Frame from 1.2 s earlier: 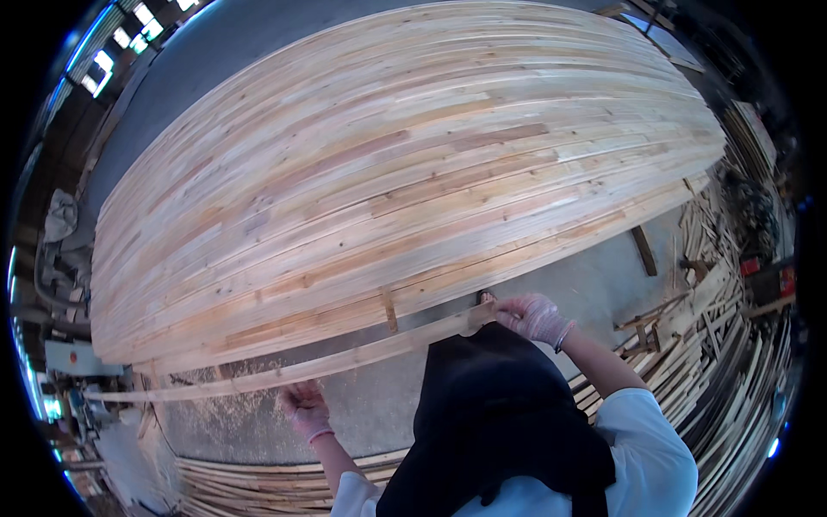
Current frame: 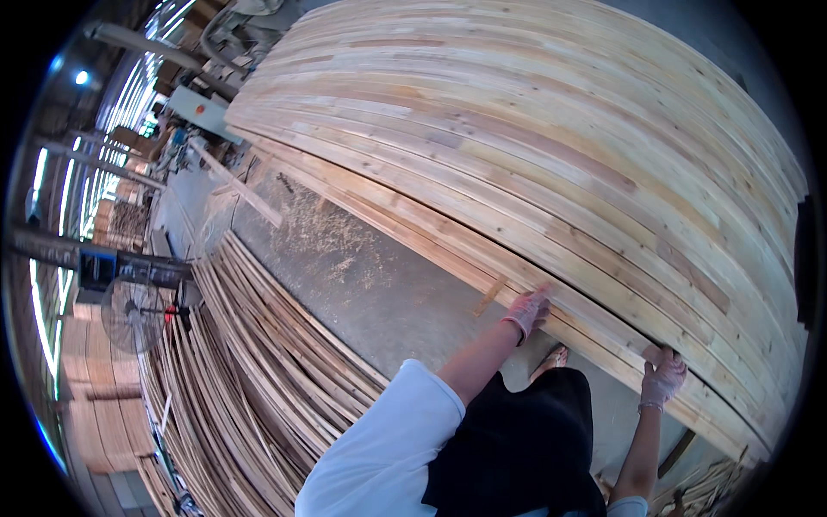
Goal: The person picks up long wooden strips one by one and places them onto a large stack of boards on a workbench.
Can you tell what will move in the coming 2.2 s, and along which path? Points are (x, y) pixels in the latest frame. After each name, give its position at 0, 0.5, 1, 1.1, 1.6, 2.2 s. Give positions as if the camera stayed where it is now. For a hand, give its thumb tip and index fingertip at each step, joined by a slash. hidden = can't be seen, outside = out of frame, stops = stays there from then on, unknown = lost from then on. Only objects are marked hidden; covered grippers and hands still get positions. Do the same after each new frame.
long pale wooden strip: (498, 258) (428, 273) (370, 277) (364, 275) (344, 276) (382, 313)
left hand: (547, 287)/(549, 294) (450, 297)/(483, 293) (401, 316)/(426, 320) (393, 315)/(417, 318) (388, 317)/(408, 316) (501, 381)/(517, 375)
right hand: (648, 368)/(668, 348) (598, 414)/(607, 405) (587, 469)/(600, 458) (584, 466)/(595, 457) (589, 453)/(598, 441) (531, 409)/(540, 384)

